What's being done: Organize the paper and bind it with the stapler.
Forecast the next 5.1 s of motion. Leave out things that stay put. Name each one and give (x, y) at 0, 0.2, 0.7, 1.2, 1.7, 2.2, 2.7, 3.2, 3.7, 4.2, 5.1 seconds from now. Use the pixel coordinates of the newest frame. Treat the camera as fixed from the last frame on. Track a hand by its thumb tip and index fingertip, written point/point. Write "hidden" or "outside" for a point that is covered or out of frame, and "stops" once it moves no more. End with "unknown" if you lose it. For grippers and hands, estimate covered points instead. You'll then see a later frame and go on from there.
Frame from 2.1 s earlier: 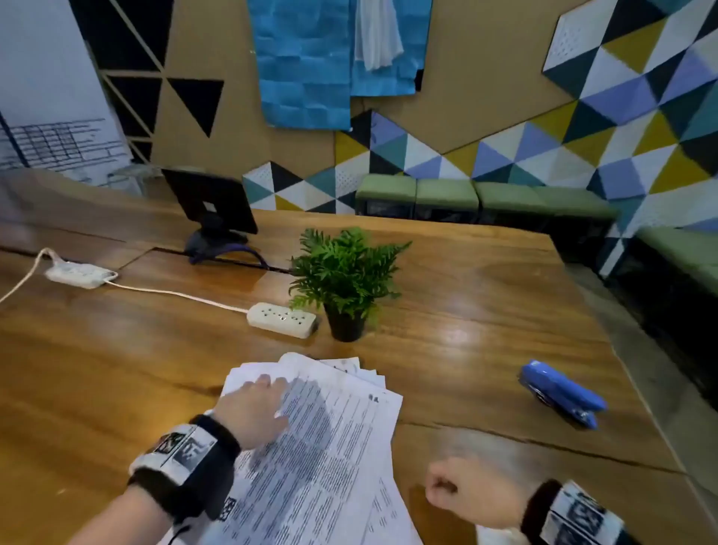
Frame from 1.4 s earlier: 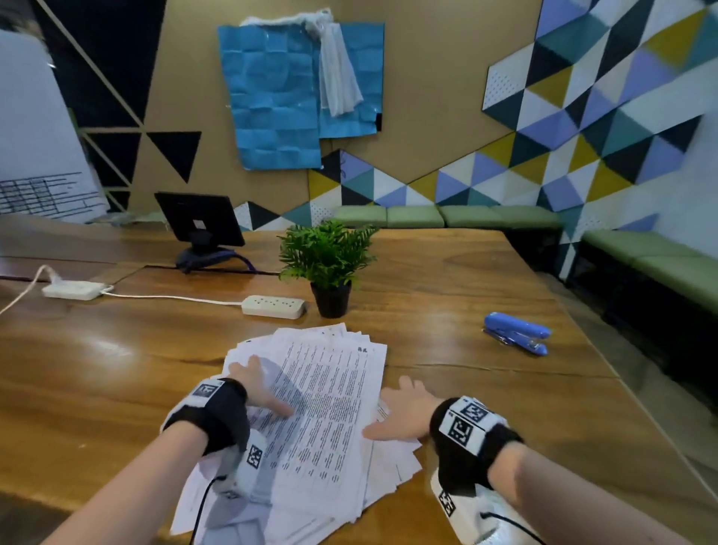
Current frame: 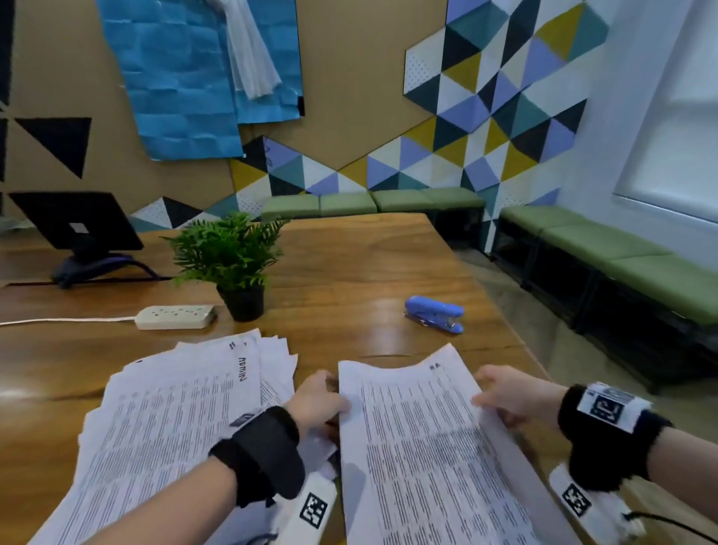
blue stapler: (434, 314) (434, 314) (431, 321) (432, 397) (424, 350) (480, 300) (553, 267) (432, 396) (414, 384) (409, 379) (395, 367)
printed paper set marked BA: (432, 455) (429, 458) (429, 455) (424, 464) (440, 461) (455, 416) (398, 451) (409, 502) stops
left hand: (353, 409)/(345, 392) (350, 412)/(347, 397) (352, 414)/(342, 390) (359, 382)/(353, 388) (398, 377)/(427, 347) (413, 321)/(413, 305) (383, 319)/(371, 332) (393, 425)/(382, 406) (398, 433)/(385, 399) (398, 435)/(391, 398) (399, 436)/(385, 406)
right hand: (471, 402)/(469, 391) (460, 336)/(459, 310) (433, 324)/(443, 316) (418, 394)/(429, 400) (403, 329)/(397, 345) (442, 317)/(424, 302) (520, 266)/(524, 267) (418, 394)/(439, 384) (424, 394)/(426, 378) (417, 390)/(422, 372) (410, 377)/(412, 356)

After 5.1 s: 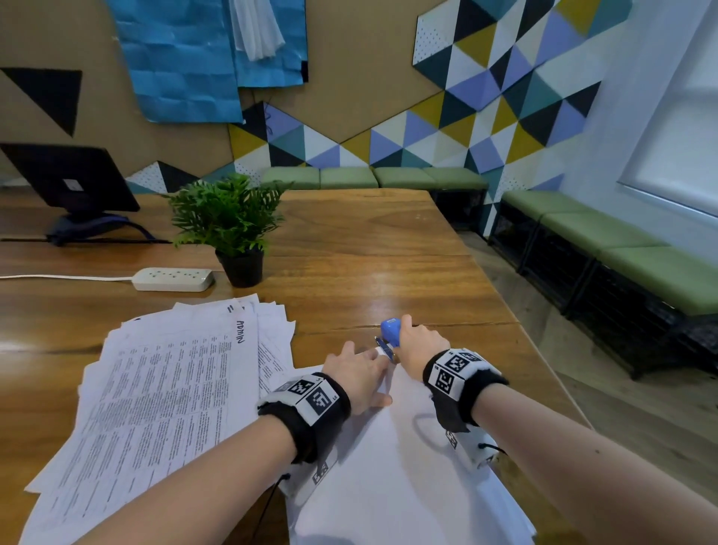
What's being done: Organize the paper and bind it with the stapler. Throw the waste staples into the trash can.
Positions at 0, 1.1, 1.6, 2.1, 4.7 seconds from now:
blue stapler: (392, 335) hidden hidden (503, 379) (503, 379)
printed paper set marked BA: (401, 461) (406, 458) (397, 456) (393, 453) (461, 359)
left hand: (392, 399)/(379, 372) (385, 400)/(377, 375) (371, 402)/(369, 370) (361, 400)/(349, 349) (461, 256)/(443, 244)
right hand: (405, 345)/(408, 326) (439, 339)/(447, 316) (382, 336)/(391, 329) (396, 294)/(400, 308) (644, 323)/(633, 285)

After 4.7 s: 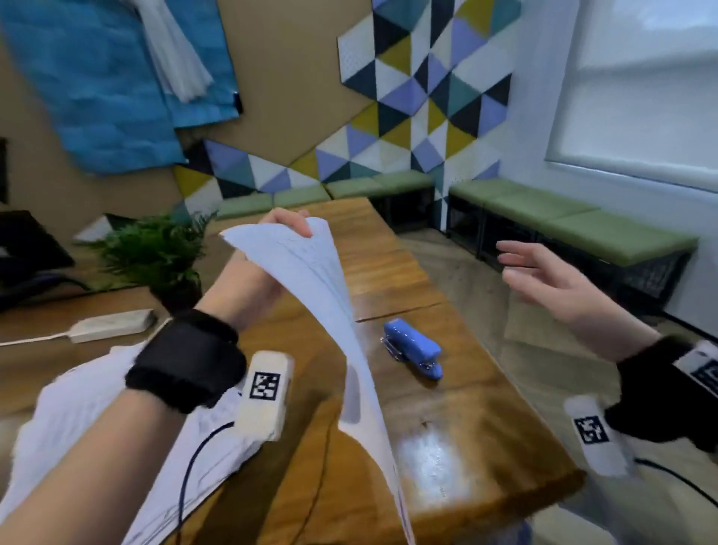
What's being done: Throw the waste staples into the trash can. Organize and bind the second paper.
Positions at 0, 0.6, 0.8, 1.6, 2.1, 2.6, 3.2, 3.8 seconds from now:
printed paper set marked BA: (337, 337) (329, 365) (321, 373) (296, 300) (298, 294) (328, 386) (333, 410) (330, 413)
left hand: (315, 247)/(306, 239) (178, 278)/(260, 303) (250, 337)/(266, 328) (229, 270)/(225, 257) (235, 281)/(239, 274) (255, 348)/(259, 353) (253, 339)/(259, 349) (251, 338)/(258, 328)
right hand: (503, 276)/(492, 246) (372, 323)/(361, 314) (365, 332)/(350, 320) (349, 237)/(343, 235) (349, 266)/(343, 250) (359, 326)/(354, 326) (370, 354)/(361, 351) (369, 356)/(358, 347)

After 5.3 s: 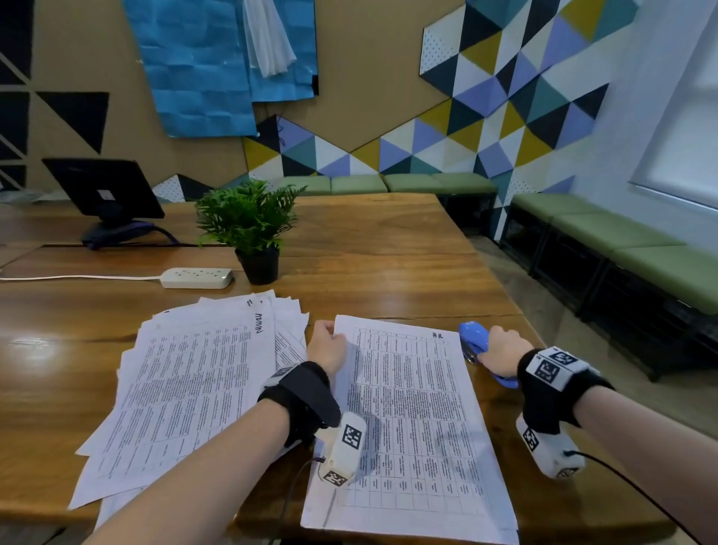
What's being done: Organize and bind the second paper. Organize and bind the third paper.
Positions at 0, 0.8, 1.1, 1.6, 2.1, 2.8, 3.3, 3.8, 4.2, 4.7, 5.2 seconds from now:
blue stapler: (481, 348) (382, 285) (384, 285) (353, 286) (352, 283) (346, 279) (390, 265) (515, 362) (519, 354) stops
printed paper set marked BA: (406, 410) (409, 419) (409, 421) (411, 418) (418, 416) (428, 413) (411, 398) (410, 381) (395, 322) (385, 294) (382, 292)
left hand: (338, 336)/(338, 326) (341, 325)/(339, 324) (345, 323)/(345, 323) (345, 321)/(338, 320) (349, 321)/(344, 320) (364, 312)/(354, 316) (342, 359)/(336, 326) (347, 341)/(345, 324) (335, 294)/(334, 283) (273, 316)/(276, 318) (223, 365)/(170, 341)
right hand: (478, 355)/(494, 344) (370, 277)/(378, 280) (377, 273)/(381, 279) (341, 255)/(350, 278) (341, 250)/(350, 277) (336, 254)/(346, 292) (390, 226)/(389, 252) (495, 349)/(519, 343) (462, 363)/(454, 353) (429, 316)/(431, 309) (343, 334)/(338, 333)

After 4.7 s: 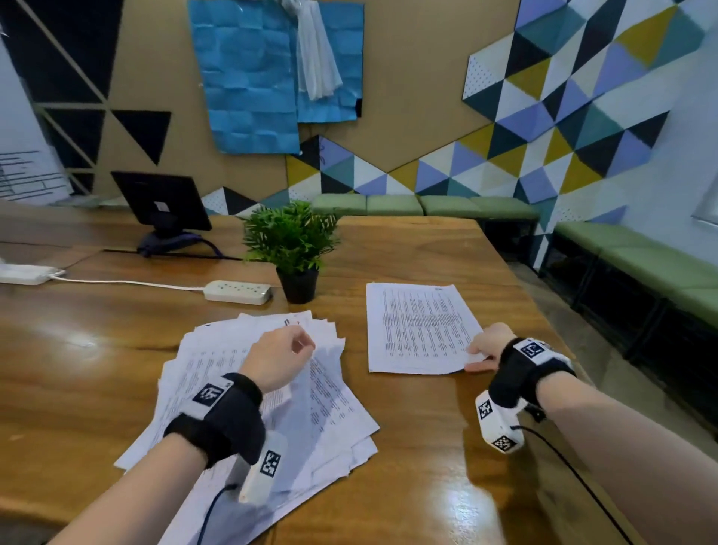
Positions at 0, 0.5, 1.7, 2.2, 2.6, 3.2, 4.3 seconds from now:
blue stapler: (588, 419) (588, 419) (588, 419) (588, 419) (588, 430) (513, 413) (484, 420)
printed paper set marked ADMIN: (275, 410) (275, 410) (391, 453) (410, 451) (486, 488) (491, 498) (491, 516)
left hand: (311, 342)/(313, 343) (257, 387)/(208, 357) (339, 364)/(323, 354) (361, 348)/(358, 344) (416, 383)/(407, 363) (458, 456)/(442, 406) (447, 458)/(441, 394)
right hand: (470, 353)/(472, 345) (380, 367)/(374, 364) (446, 426)/(463, 412) (481, 417)/(479, 409) (568, 411)/(586, 395) (493, 404)/(509, 382) (478, 418)/(480, 393)

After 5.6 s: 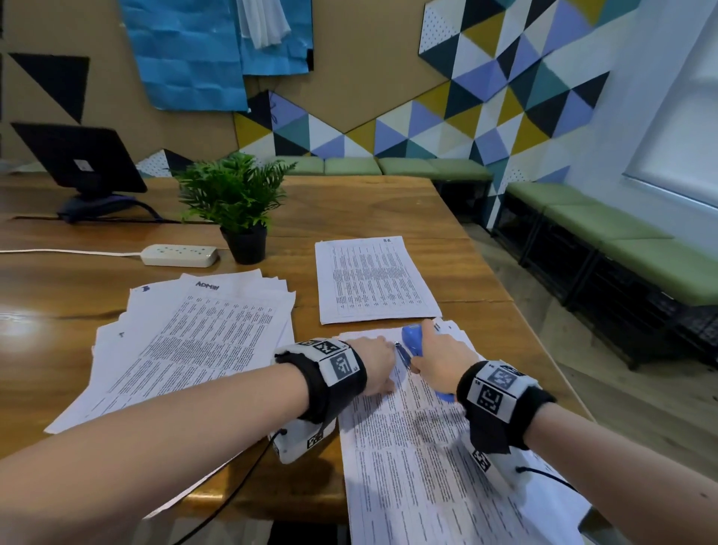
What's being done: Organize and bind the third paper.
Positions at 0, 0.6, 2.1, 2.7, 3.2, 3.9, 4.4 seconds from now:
blue stapler: (416, 351) (415, 347) (429, 341) (433, 334) (476, 347) (493, 352) (493, 352)
left hand: (396, 379)/(388, 341) (390, 404)/(404, 359) (391, 366)/(390, 356) (418, 349)/(419, 342) (376, 310)/(376, 313) outside outside
right hand: (415, 355)/(425, 338) (414, 352)/(424, 334) (418, 342)/(424, 315) (430, 347)/(429, 317) (472, 359)/(477, 334) outside outside

